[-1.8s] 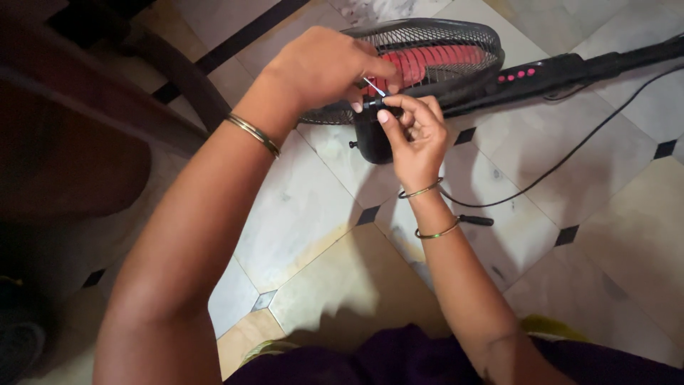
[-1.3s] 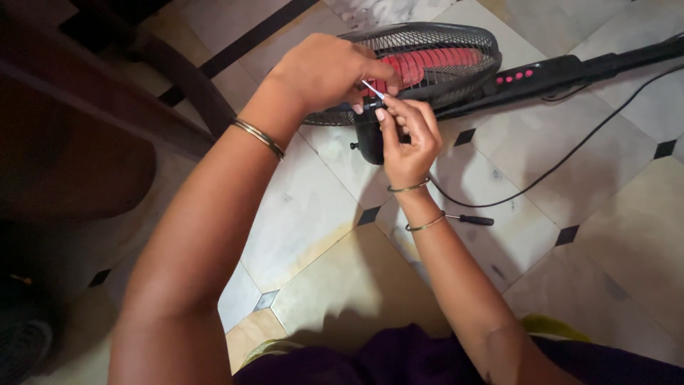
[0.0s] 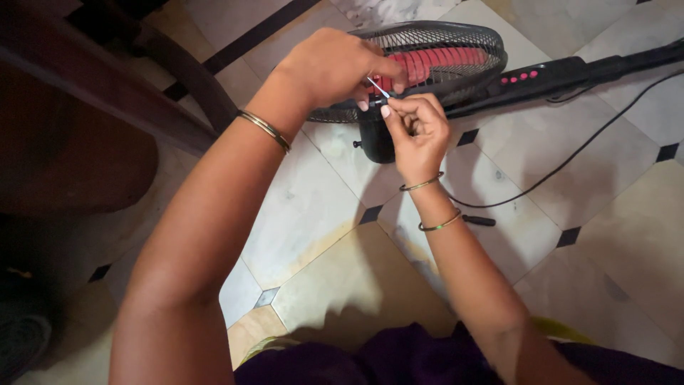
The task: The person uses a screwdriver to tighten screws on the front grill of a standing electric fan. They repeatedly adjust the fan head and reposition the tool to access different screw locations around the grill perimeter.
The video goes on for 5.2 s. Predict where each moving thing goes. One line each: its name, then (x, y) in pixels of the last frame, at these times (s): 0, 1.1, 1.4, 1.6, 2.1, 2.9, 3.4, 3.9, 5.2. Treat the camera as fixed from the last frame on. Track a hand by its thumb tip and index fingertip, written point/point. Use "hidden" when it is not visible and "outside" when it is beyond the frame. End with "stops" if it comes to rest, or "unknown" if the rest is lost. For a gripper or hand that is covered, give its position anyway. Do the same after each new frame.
small screwdriver with silver shaft: (373, 82) (364, 70) (357, 73) (351, 71) (351, 80) (352, 83) (340, 101) (353, 113) (358, 110)
black standing fan with red blades: (413, 73) (396, 71) (389, 73) (386, 70) (386, 70) (383, 74) (379, 74) (376, 78) (373, 80)
left hand: (370, 100)/(397, 84) (365, 101)/(387, 36) (372, 107)/(379, 26) (375, 104)/(371, 27) (381, 104)/(360, 39) (383, 102)/(357, 43) (330, 106)/(332, 100) (352, 117)/(345, 109) (352, 110)/(348, 108)
right hand: (386, 109)/(390, 103) (393, 102)/(392, 77) (396, 108)/(389, 91) (403, 102)/(390, 95) (401, 101)/(386, 89) (390, 99)/(383, 93) (392, 101)/(386, 94) (395, 104)/(388, 98) (392, 108)/(384, 101)

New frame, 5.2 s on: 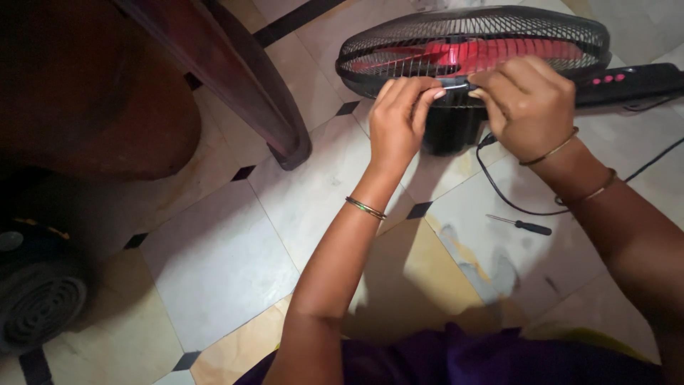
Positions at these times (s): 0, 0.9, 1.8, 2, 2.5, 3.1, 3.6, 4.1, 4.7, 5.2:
black standing fan with red blades: (471, 58) (483, 57) stops
left hand: (440, 88)/(434, 85) (439, 90)/(430, 83) (440, 87)/(432, 85) (441, 76)/(430, 73) (440, 87)/(437, 79) (438, 88)/(437, 74) (438, 85)/(431, 79) (443, 80)/(434, 77) (439, 93)/(431, 89) (440, 85)/(431, 83)

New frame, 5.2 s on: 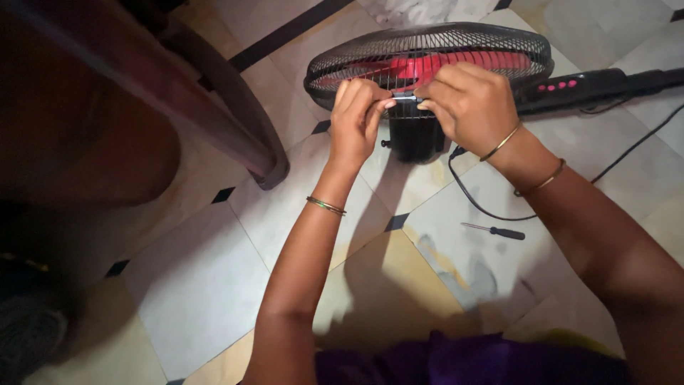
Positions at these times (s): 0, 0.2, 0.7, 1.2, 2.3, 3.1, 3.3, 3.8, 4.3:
small screwdriver with silver shaft: (395, 98) (396, 99) (394, 96) (386, 101) (380, 118) (387, 113) stops
black standing fan with red blades: (429, 71) (427, 69) (430, 70) (419, 73) (391, 89) (404, 80) (408, 77) (420, 73) (433, 78)
left hand: (392, 99)/(383, 97) (392, 98)/(382, 101) (392, 99)/(385, 89) (380, 107)/(376, 98) (374, 124)/(370, 111) (382, 116)/(378, 108) (383, 113)/(376, 110) (380, 112)/(377, 108) (377, 115)/(373, 106)
right hand: (426, 106)/(423, 94) (426, 103)/(424, 92) (427, 98)/(426, 87) (426, 100)/(429, 87) (427, 124)/(419, 110) (426, 116)/(420, 104) (423, 114)/(418, 103) (419, 107)/(415, 95) (424, 112)/(418, 99)

